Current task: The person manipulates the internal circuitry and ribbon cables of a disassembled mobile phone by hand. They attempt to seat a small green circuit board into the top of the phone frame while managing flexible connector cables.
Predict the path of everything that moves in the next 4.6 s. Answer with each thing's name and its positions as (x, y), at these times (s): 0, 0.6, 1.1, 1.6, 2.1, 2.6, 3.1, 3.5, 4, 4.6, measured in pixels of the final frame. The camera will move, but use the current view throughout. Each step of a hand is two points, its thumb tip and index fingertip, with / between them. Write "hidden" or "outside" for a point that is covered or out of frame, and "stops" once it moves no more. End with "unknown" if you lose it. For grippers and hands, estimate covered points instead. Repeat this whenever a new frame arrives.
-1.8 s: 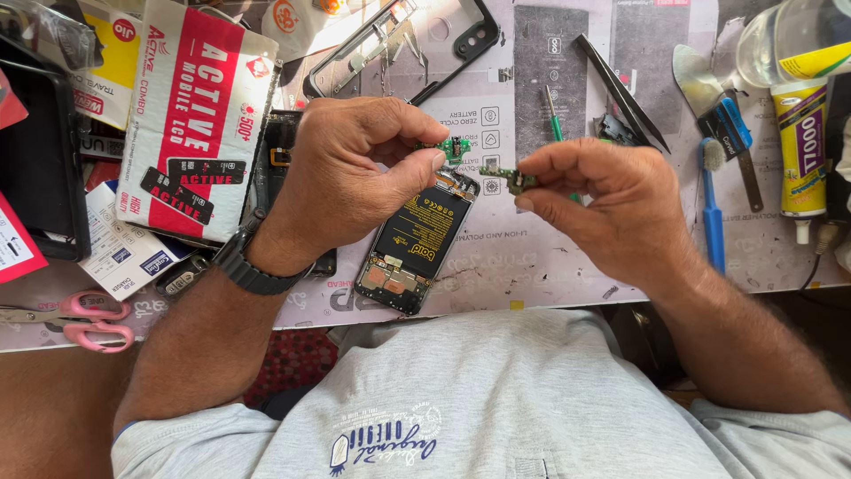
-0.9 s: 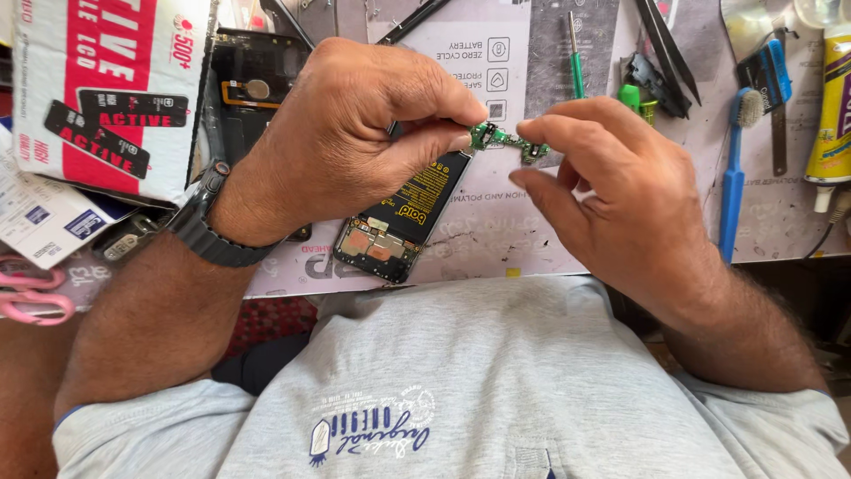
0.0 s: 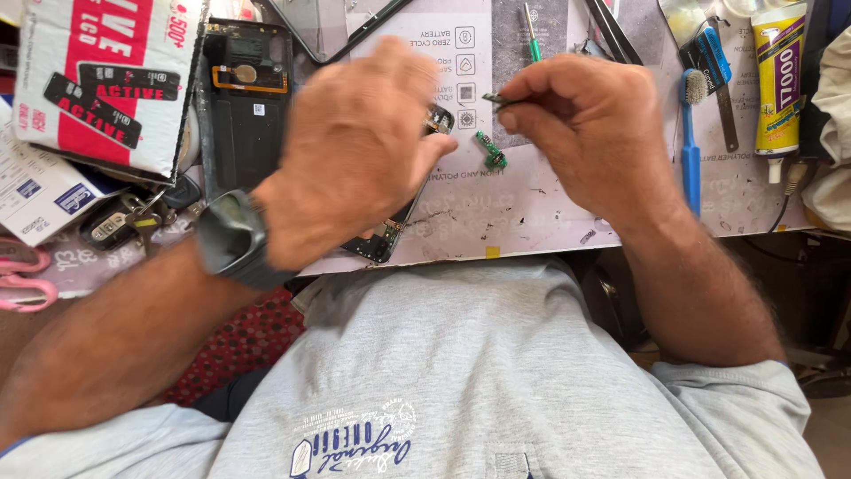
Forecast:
opened phone with black battery: (404, 197) (418, 161) (410, 163) (416, 161) (413, 172) stops
small dark green circuit board: (497, 98) (467, 117) (461, 103) (484, 96) (487, 102) (462, 105) (453, 106) (456, 104) (459, 109) (463, 117)
left hand: (459, 150)/(427, 74) (443, 178)/(373, 70) (442, 132)/(409, 83) (435, 106)/(429, 68) (433, 73)/(423, 84) (428, 63)/(423, 80) (424, 56)/(420, 74) (424, 59)/(422, 76) (429, 59)/(430, 68) (448, 88)/(420, 79)
right hand: (502, 108)/(504, 93) (480, 131)/(478, 112) (487, 117)/(480, 98) (511, 101)/(496, 88) (511, 110)/(500, 94) (483, 115)/(480, 100) (476, 121)/(471, 105) (475, 117)/(475, 101) (480, 125)/(478, 110) (482, 124)/(466, 111)

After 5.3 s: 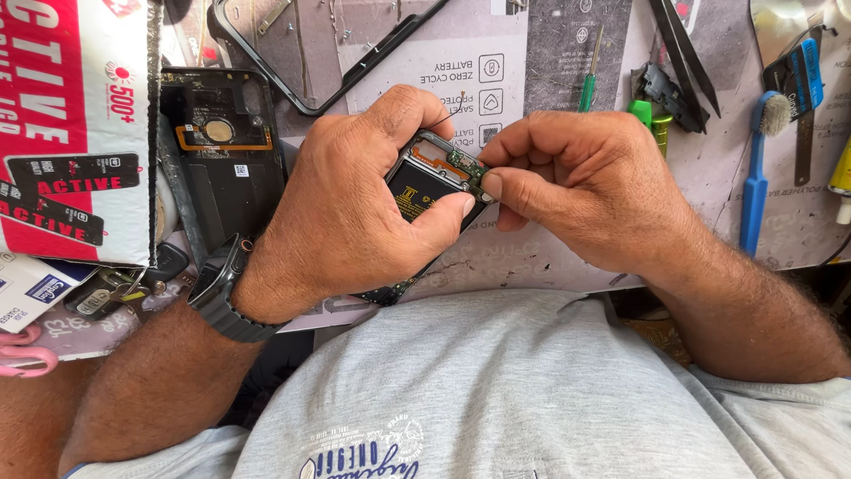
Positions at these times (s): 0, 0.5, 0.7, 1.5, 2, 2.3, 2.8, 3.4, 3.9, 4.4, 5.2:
opened phone with black battery: (416, 220) (416, 219) (414, 221) (405, 223) (405, 222) (403, 221) (402, 219) (402, 223) (400, 224) (400, 226) (403, 231)
small dark green circuit board: (469, 168) (467, 167) (466, 167) (463, 169) (466, 165) (459, 168) (464, 162) (457, 171) (458, 173) (454, 174) (452, 168)
left hand: (464, 193)/(439, 138) (466, 185)/(438, 140) (463, 184)/(435, 143) (462, 183)/(432, 143) (444, 184)/(433, 140) (432, 182)/(427, 143) (434, 182)/(429, 143) (449, 183)/(424, 150) (448, 183)/(422, 159) (446, 187)/(421, 171) (434, 174)/(425, 142)
right hand: (494, 180)/(482, 167) (492, 196)/(480, 165) (488, 195)/(480, 170) (480, 196)/(480, 171) (480, 188)/(478, 163) (495, 193)/(492, 145) (479, 191)/(480, 154) (486, 205)/(468, 159) (474, 189)/(467, 159) (471, 190)/(466, 161) (489, 195)/(496, 187)

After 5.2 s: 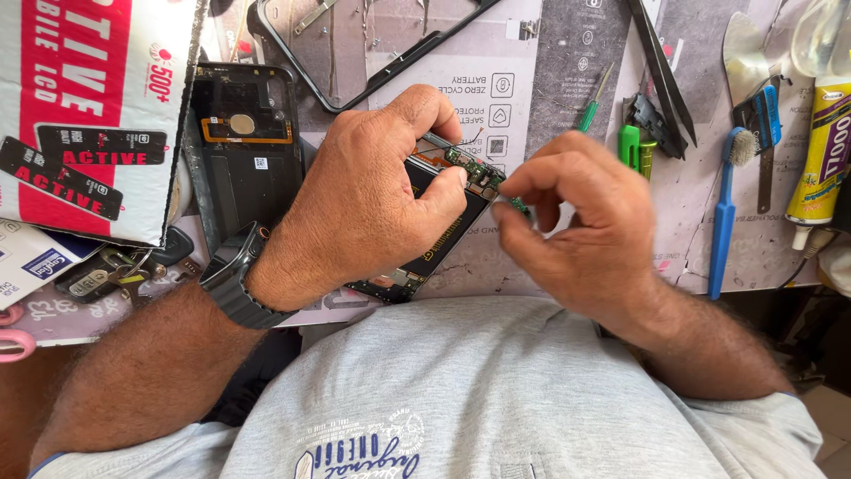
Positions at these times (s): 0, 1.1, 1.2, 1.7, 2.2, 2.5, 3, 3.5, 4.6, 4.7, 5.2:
small bright green circuit board: (520, 208) (520, 208) (520, 208) (520, 208) (520, 208) (520, 208) (520, 208) (520, 208) (531, 149) (523, 143) (507, 153)
small dark green circuit board: (473, 166) (470, 152) (469, 152) (466, 150) (464, 148) (474, 155) (471, 153) (529, 133) (559, 87) stops
left hand: (455, 171)/(450, 141) (466, 164)/(456, 138) (466, 164)/(456, 134) (466, 166)/(459, 138) (463, 163)/(454, 137) (465, 161)/(452, 135) (447, 166)/(457, 129) (446, 169)/(455, 133) (463, 172)/(468, 134) (465, 176)/(467, 136) (472, 177)/(475, 130)
right hand: (500, 196)/(509, 188) (478, 189)/(486, 174) (479, 190)/(486, 175) (478, 185)/(485, 177) (477, 185)/(485, 179) (503, 166)/(522, 156) (496, 172)/(505, 152) (550, 150)/(563, 140) (539, 171)/(551, 140) (535, 163)/(534, 136) (525, 165)/(517, 146)

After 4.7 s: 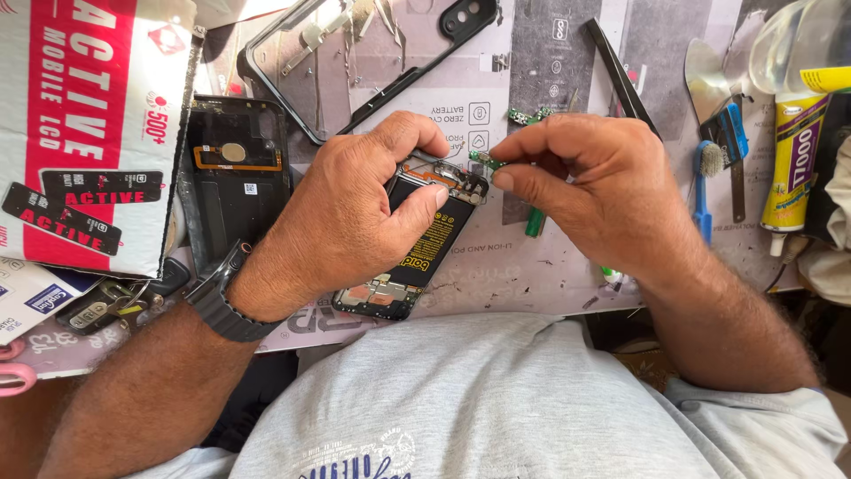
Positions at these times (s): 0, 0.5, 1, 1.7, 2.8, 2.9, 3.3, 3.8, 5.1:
small bright green circuit board: (487, 162) (473, 172) (458, 174) (457, 175) (455, 181) (454, 181) (458, 186) (469, 189) (457, 190)
left hand: (437, 196)/(436, 160) (443, 196)/(442, 154) (443, 190)/(446, 154) (447, 189)/(449, 151) (444, 178)/(438, 162) (445, 179)/(436, 163) (449, 184)/(444, 157) (451, 187)/(452, 160) (443, 183)/(438, 154)
right hand: (502, 180)/(500, 156) (492, 182)/(484, 166) (479, 180)/(481, 169) (484, 177)/(480, 165) (475, 192)/(478, 171) (479, 194)/(476, 170) (478, 208)/(470, 172) (485, 217)/(477, 182) (484, 202)/(469, 179)

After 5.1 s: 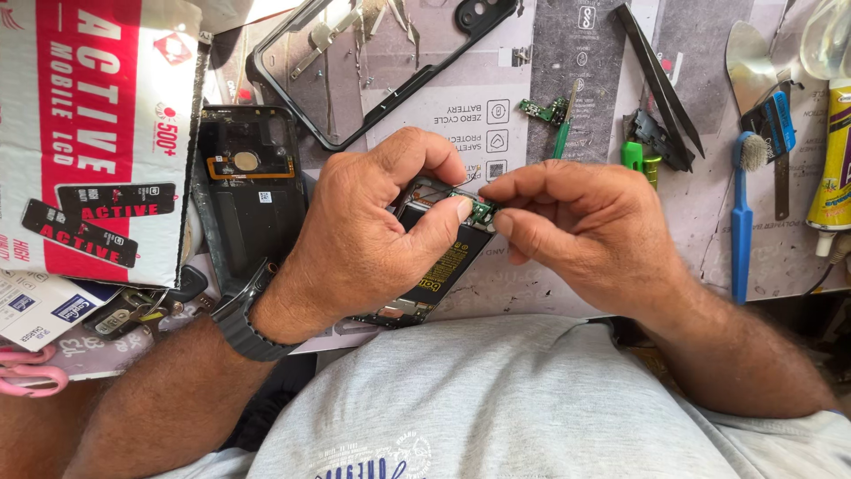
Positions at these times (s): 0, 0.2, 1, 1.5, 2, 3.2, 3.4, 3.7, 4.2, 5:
left hand: (461, 205)/(457, 175) (459, 214)/(456, 182) (466, 221)/(460, 190) (467, 223)/(460, 192) (463, 220)/(452, 192) (459, 211)/(447, 186) (461, 211)/(445, 188) (454, 213)/(451, 183) (463, 220)/(461, 180) (458, 227)/(459, 165)
right hand: (504, 220)/(489, 193) (504, 231)/(490, 199) (496, 237)/(489, 220) (494, 237)/(491, 218) (502, 243)/(484, 212) (487, 230)/(477, 211) (486, 231)/(477, 210) stops

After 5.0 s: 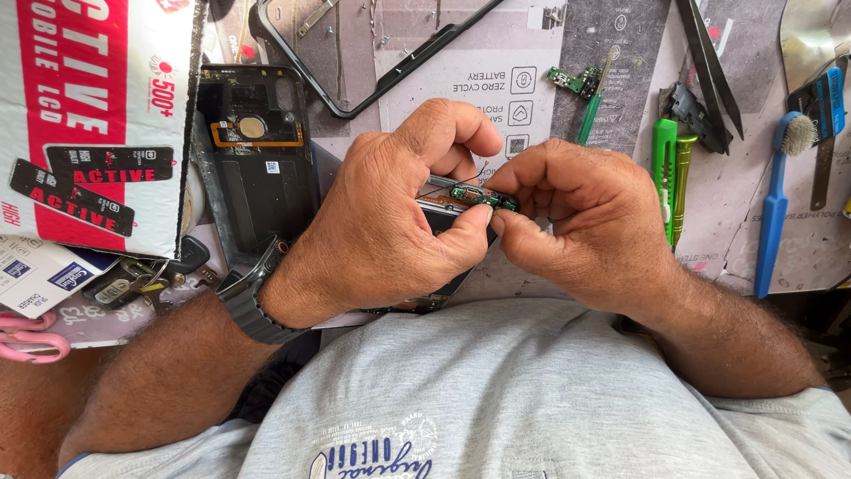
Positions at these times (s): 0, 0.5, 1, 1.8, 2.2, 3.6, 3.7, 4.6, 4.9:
left hand: (479, 213)/(485, 144) (481, 212)/(488, 134) (477, 205)/(486, 131) (474, 192)/(480, 131) (473, 186)/(477, 129) (470, 202)/(475, 129) stops
right hand: (502, 221)/(497, 202) (500, 217)/(496, 196) (497, 212)/(494, 194) (488, 222)/(503, 205) (490, 229)/(499, 209) (500, 217)/(514, 169) (493, 217)/(501, 171) (494, 210)/(495, 181) (493, 210)/(493, 184)

